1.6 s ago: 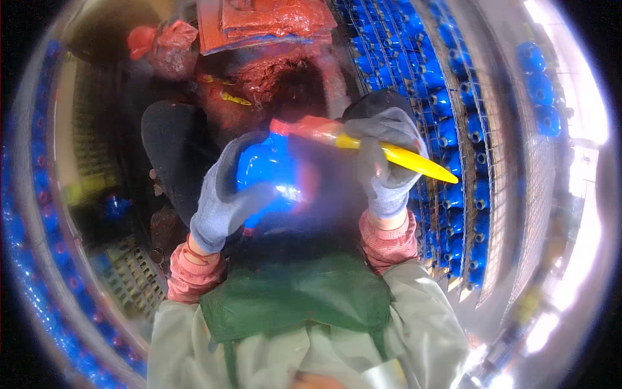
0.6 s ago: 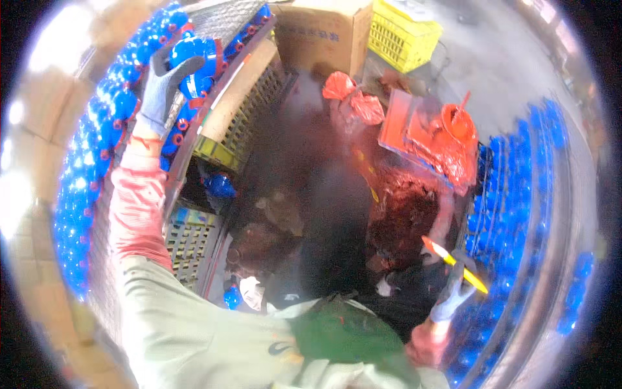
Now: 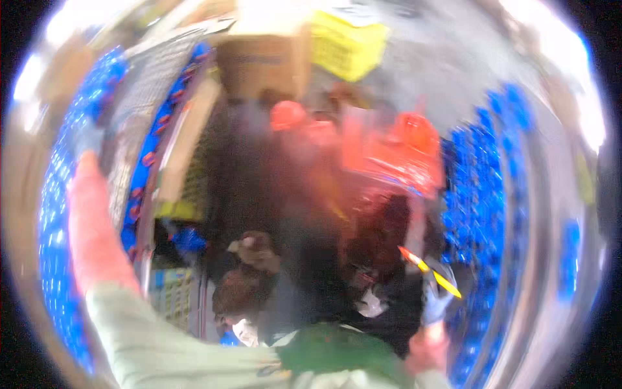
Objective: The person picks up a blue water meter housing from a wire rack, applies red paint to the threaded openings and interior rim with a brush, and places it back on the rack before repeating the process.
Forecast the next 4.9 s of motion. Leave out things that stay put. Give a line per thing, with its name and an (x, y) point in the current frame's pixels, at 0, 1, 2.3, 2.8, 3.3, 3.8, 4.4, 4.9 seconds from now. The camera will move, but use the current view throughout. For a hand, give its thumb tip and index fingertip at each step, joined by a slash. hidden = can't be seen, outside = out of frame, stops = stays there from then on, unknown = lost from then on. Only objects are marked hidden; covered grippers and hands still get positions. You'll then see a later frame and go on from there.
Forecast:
yellow-handled paintbrush: (430, 271) (564, 278) (451, 159) (428, 137) (453, 159) (493, 208) (488, 205) (486, 208)
blue water meter housing: (567, 285) (568, 281) (357, 142) (329, 115) (380, 145) (430, 190) (433, 186) (417, 187)
left hand: (105, 128)/(93, 115) (328, 249)/(333, 234) (312, 127)/(335, 106) (275, 121)/(324, 97) (354, 165)/(354, 135) (411, 230)/(408, 168) (413, 223)/(411, 163) (381, 178)/(394, 177)
right hand: (427, 273)/(429, 266) (549, 287)/(561, 270) (446, 165)/(447, 156) (426, 136)/(427, 134) (455, 160)/(453, 154) (508, 215)/(504, 200) (499, 215)/(493, 201) (496, 215)/(488, 205)

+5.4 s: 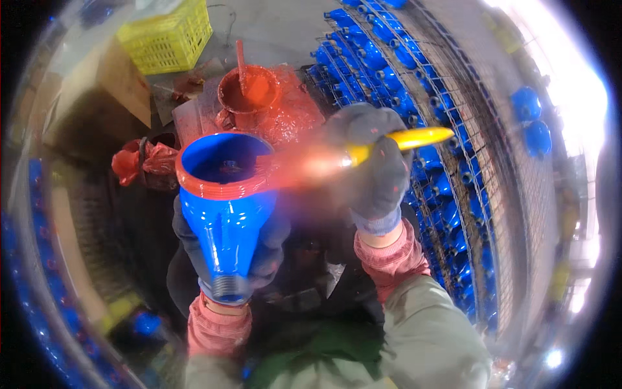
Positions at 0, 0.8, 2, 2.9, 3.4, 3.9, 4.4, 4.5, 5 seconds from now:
yellow-handled paintbrush: (360, 154) (324, 138) (341, 121) (329, 110) (320, 131) (326, 120) (236, 142) (242, 136) (354, 191)
blue water meter housing: (225, 202) (282, 263) (267, 197) (272, 190) (275, 190) (269, 205) (262, 214) (274, 207) (232, 161)
left hand: (181, 201)/(272, 188) (253, 189)/(294, 180) (235, 186)/(256, 167) (270, 183)/(258, 159) (283, 195)/(258, 165) (222, 190)/(243, 168) (264, 181)/(312, 167) (254, 187)/(311, 171) (188, 167)/(232, 134)
right hand: (378, 143)/(359, 132) (343, 123)/(318, 105) (352, 109)/(342, 101) (357, 99)/(326, 91) (301, 136)/(306, 121) (342, 112)/(316, 112) (316, 139)/(290, 138) (315, 137)/(288, 135) (374, 196)/(350, 189)

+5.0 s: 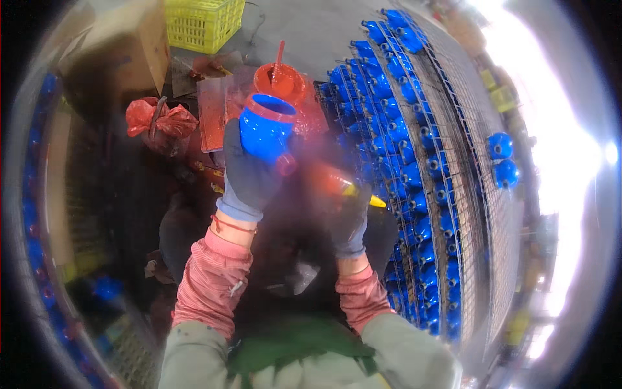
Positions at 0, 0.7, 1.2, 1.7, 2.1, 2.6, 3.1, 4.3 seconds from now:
yellow-handled paintbrush: (348, 189) (378, 234) (353, 237) (345, 233) (335, 245) (341, 236) (347, 241) (361, 229)
blue water meter housing: (266, 131) (289, 231) (276, 200) (259, 222) (249, 233) (246, 232) (230, 234) hidden
left hand: (229, 124)/(270, 111) (284, 245)/(293, 236) (280, 218)/(266, 183) (241, 230)/(237, 196) (219, 235)/(241, 208) (220, 235)/(233, 209) (202, 240)/(215, 208) unknown
right hand: (364, 195)/(344, 187) (395, 233)/(388, 218) (353, 244)/(348, 229) (349, 235)/(343, 224) (339, 247)/(333, 236) (343, 240)/(336, 231) (353, 239)/(344, 233) (356, 232)/(356, 223)

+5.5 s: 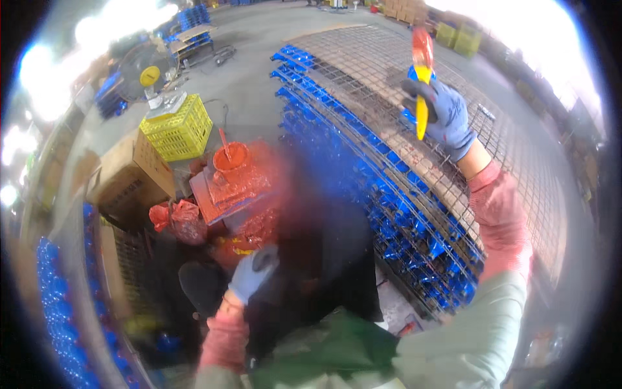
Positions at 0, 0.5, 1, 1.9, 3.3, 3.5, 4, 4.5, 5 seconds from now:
yellow-handled paintbrush: (423, 80) (311, 173) (254, 152) (267, 149) (252, 169) (248, 170) (253, 166) (256, 162) (257, 155)
blue water meter housing: (416, 113) (233, 210) (165, 206) (173, 197) (223, 203) (227, 205) (209, 205) (228, 208) (244, 225)
left hand: (277, 265)/(275, 250) (186, 227)/(210, 182) (142, 216)/(150, 194) (155, 218)/(164, 197) (226, 214)/(204, 200) (195, 216)/(217, 204) (184, 207)/(221, 192) (219, 200)/(256, 197) (214, 201)/(240, 196)
right hand: (411, 110)/(409, 89) (300, 197)/(294, 170) (256, 155)/(255, 150) (270, 146)/(268, 147) (253, 167)/(256, 159) (251, 169)/(252, 162) (262, 156)/(255, 156) (265, 149)/(252, 147) (269, 149)/(256, 146)

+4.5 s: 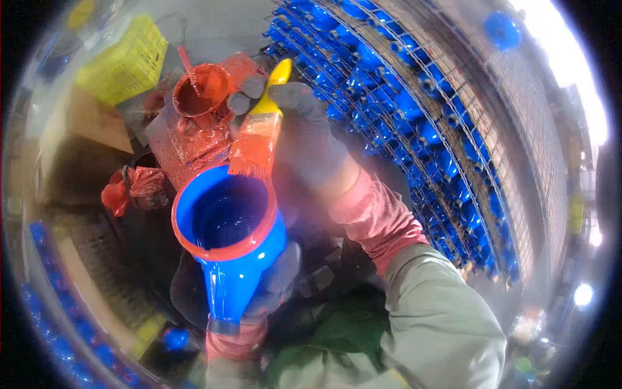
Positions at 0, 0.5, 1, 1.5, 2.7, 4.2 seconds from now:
yellow-handled paintbrush: (264, 115) (266, 102) (265, 110) (273, 100) (262, 123) (346, 188)
blue water meter housing: (231, 231) (258, 236) (230, 179) (231, 194) (241, 183) (221, 169)
left hand: (204, 210)/(287, 203) (192, 205)/(237, 179) (250, 196)/(194, 160) (200, 195)/(206, 168) (255, 190)/(220, 165) (198, 183)/(225, 147)
right hand: (282, 88)/(252, 85) (293, 89)/(262, 82) (254, 111)/(251, 98) (276, 93)/(266, 86) (247, 124)/(250, 110) (365, 184)/(344, 186)

